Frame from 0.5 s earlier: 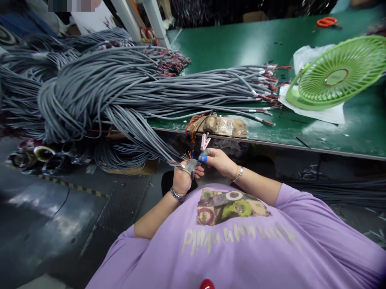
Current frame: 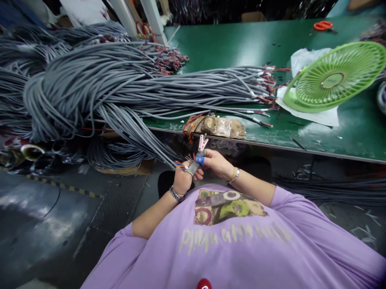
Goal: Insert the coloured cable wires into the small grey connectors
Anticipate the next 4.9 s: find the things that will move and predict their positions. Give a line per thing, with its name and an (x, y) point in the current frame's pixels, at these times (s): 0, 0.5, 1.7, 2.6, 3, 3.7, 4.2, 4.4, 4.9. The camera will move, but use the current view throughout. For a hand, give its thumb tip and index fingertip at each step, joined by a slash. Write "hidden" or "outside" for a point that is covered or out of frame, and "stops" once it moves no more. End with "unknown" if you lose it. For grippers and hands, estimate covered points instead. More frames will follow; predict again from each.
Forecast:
right hand: (196, 160)/(198, 158) (198, 160)/(201, 160) (199, 164)/(202, 163) (208, 138)/(201, 149) (208, 131)/(200, 144) (208, 129)/(198, 141) (211, 130)/(198, 141) (206, 135)/(198, 143) (208, 132)/(198, 144)

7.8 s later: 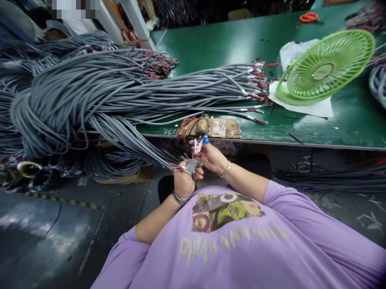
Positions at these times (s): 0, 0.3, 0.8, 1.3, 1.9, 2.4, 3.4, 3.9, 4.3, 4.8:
left hand: (196, 159)/(197, 165) (196, 160)/(198, 165) (190, 163)/(194, 167) (193, 163)/(195, 164) (193, 167)/(195, 166) (205, 174)/(204, 180) (197, 165)/(199, 172) (193, 167)/(197, 170) (197, 161)/(200, 166) (197, 158)/(201, 162)
right hand: (201, 135)/(195, 145) (203, 133)/(195, 144) (200, 141)/(194, 145) (200, 135)/(195, 145) (205, 135)/(195, 147) (195, 166)/(197, 166) (201, 166)/(201, 165) (199, 157)/(206, 160) (202, 132)/(194, 144) (204, 132)/(195, 147)

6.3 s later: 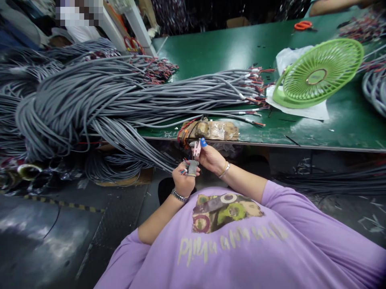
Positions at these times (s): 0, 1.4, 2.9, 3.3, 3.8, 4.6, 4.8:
bunch of grey cables with coloured wire ends: (137, 146) (142, 157) (139, 156) (137, 153) (137, 150) (140, 151) (142, 151)
left hand: (194, 165)/(196, 165) (204, 178)/(200, 165) (202, 175)/(198, 181) (192, 168)/(193, 172) (193, 170)/(193, 181) (194, 172)/(194, 179) (195, 169)/(196, 175)
right hand: (200, 136)/(193, 146) (210, 159)/(208, 160) (195, 172)/(201, 169) (195, 176)/(200, 175) (201, 164)/(202, 167) (204, 154)/(201, 161) (205, 141)/(201, 153)

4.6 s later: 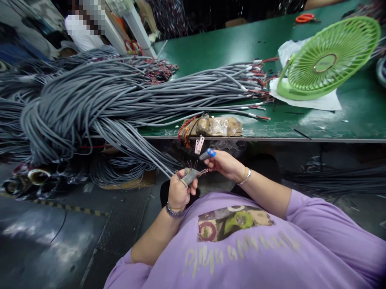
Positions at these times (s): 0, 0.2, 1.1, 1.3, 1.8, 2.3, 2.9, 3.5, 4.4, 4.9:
left hand: (195, 170)/(196, 178) (197, 167)/(198, 173) (202, 163)/(201, 169) (202, 166)/(200, 174) (199, 161)/(198, 169) (201, 162)/(199, 169) (198, 162)/(197, 169) (200, 161)/(199, 169) (198, 160)/(199, 168) (199, 164)/(200, 172)
right hand: (206, 151)/(204, 159) (207, 137)/(203, 151) (204, 131)/(194, 144) (204, 132)/(195, 147) (203, 134)/(196, 148) (204, 132)/(195, 143) (205, 138)/(202, 148) (203, 132)/(195, 143) stops

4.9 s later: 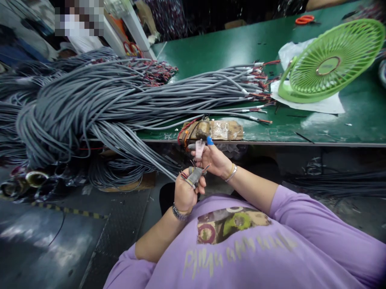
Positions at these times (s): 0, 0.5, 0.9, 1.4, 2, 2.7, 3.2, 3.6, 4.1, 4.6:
left hand: (199, 169)/(200, 177) (197, 165)/(199, 170) (197, 168)/(199, 173) (216, 181)/(210, 190) (205, 174)/(206, 184) (187, 171)/(191, 177) (197, 177)/(198, 184) (191, 172)/(194, 178) (190, 170)/(193, 174) (194, 172)/(195, 179)
right hand: (205, 136)/(193, 147) (201, 136)/(196, 147) (206, 136)/(196, 151) (201, 176)/(204, 174) (202, 171)/(207, 171) (198, 166)/(204, 168) (189, 173)/(194, 172) (198, 162)/(201, 167) (196, 174)/(202, 173) (197, 169)/(199, 169)

